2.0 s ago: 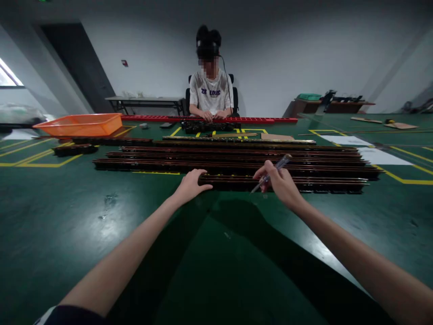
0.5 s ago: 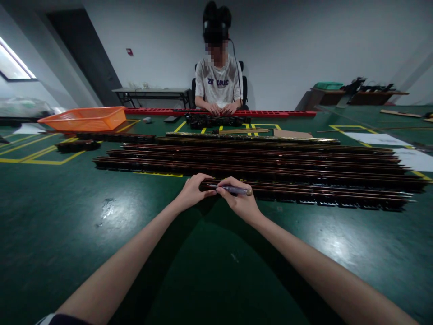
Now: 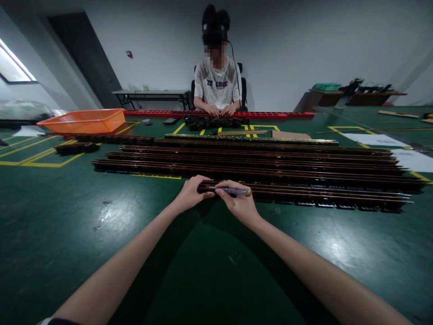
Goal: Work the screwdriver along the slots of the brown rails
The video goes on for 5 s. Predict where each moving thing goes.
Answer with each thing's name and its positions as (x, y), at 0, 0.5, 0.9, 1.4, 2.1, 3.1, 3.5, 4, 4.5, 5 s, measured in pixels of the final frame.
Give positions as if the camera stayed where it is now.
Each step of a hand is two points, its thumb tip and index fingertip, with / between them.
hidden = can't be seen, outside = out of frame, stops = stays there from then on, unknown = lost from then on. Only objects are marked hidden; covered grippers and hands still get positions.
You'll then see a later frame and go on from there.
clear-handled screwdriver: (229, 190) (231, 190) (236, 188) (236, 189) (234, 189) (235, 189) (234, 188) (238, 188) (241, 188) (242, 188)
bundle of brown slotted rails: (292, 194) (292, 198) (287, 196) (288, 196) (287, 197) (285, 196) (284, 195) (284, 196) (283, 196) (280, 196)
left hand: (214, 193)/(211, 182) (212, 193)/(210, 182) (213, 193)/(211, 182) (215, 194)/(210, 182) (215, 192)/(208, 183) (211, 190)/(208, 180) (211, 189)/(206, 181) (209, 188)/(205, 180) (209, 188)/(207, 179) (205, 187)/(207, 179)
right hand: (217, 189)/(214, 190) (218, 189)/(217, 191) (222, 186)/(222, 190) (220, 188)/(220, 190) (219, 188)/(219, 190) (220, 187)/(221, 189) (220, 188)/(221, 189) (223, 187)/(223, 189) (226, 186)/(226, 188) (226, 185)/(228, 188)

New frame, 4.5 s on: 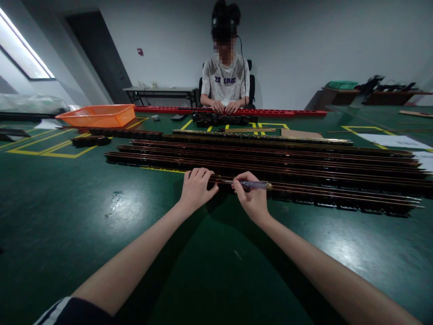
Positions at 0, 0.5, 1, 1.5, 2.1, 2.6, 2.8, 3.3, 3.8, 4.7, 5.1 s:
clear-handled screwdriver: (249, 184) (250, 184) (246, 184) (247, 184) (250, 183) (247, 183) (247, 183) (247, 183) (248, 183) (246, 178) (245, 174)
bundle of brown slotted rails: (294, 192) (291, 192) (289, 193) (289, 192) (287, 192) stops
left hand: (216, 183)/(214, 175) (212, 182)/(214, 174) (210, 181)/(214, 175) stops

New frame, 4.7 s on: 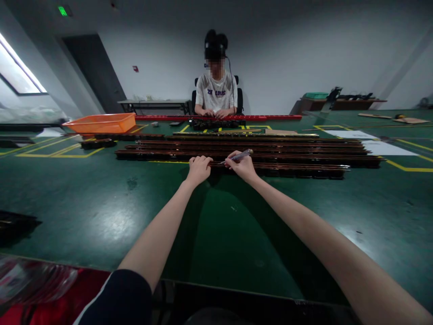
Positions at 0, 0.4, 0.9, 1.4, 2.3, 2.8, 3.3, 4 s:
clear-handled screwdriver: (236, 157) (236, 155) (238, 157) (243, 155) (249, 157) stops
left hand: (207, 166)/(212, 162) (208, 166)/(212, 161) (206, 168)/(213, 160) (208, 167)/(213, 161) (215, 169)/(212, 161) (221, 168)/(214, 164) stops
right hand: (225, 159)/(227, 160) (224, 158)/(227, 159) (227, 160)/(228, 161) (232, 158)/(233, 159) (237, 157)/(239, 160) stops

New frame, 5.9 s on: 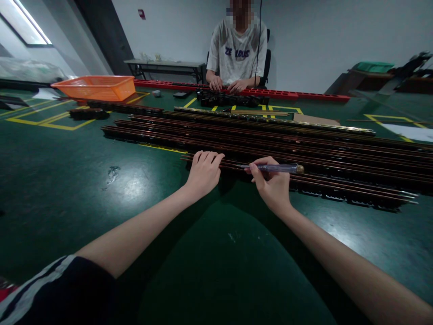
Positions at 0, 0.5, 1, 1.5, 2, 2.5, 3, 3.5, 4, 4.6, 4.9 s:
bundle of brown slotted rails: (283, 181) (278, 180) (281, 180) (281, 180) (276, 179) (271, 177) (266, 176) (261, 175) (257, 173) (258, 174) (255, 173)
left hand: (217, 166)/(223, 156) (211, 166)/(223, 157) (223, 169)/(223, 158) (227, 171)/(223, 159) (226, 169)/(219, 159) (222, 168)/(222, 158) (218, 167)/(221, 158) (213, 166)/(223, 157) (211, 167)/(223, 159) (227, 170)/(222, 159) (224, 168)/(221, 159)

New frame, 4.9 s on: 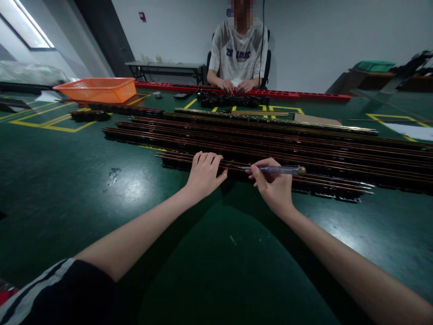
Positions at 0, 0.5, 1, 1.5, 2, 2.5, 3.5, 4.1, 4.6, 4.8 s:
bundle of brown slotted rails: (256, 174) (252, 174) (252, 174) (248, 173) (244, 172) (239, 171) (238, 171) (235, 170) (233, 170) (229, 169)
left hand: (225, 169)/(221, 160) (221, 168)/(223, 158) (221, 168)/(224, 159) (217, 168)/(225, 158) (214, 168)/(225, 158) (211, 168)/(225, 159) (227, 170)/(224, 160) (222, 169)/(224, 159) (221, 168)/(224, 158) (218, 168)/(227, 159)

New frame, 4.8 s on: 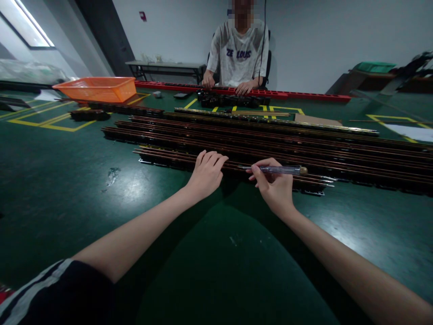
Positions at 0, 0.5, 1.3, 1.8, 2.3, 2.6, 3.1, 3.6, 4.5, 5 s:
bundle of brown slotted rails: (229, 169) (224, 168) (223, 168) (221, 168) (218, 167) (217, 167) (217, 168) (214, 167) (204, 164) (202, 164)
left hand: (218, 168)/(227, 159) (213, 169)/(226, 159) (216, 170)/(226, 160) (228, 171)/(223, 160) (224, 170)/(224, 160) (223, 169)/(225, 159) (222, 169)/(225, 159) (219, 168)/(227, 159) (211, 167)/(225, 159) (219, 169)/(224, 159)

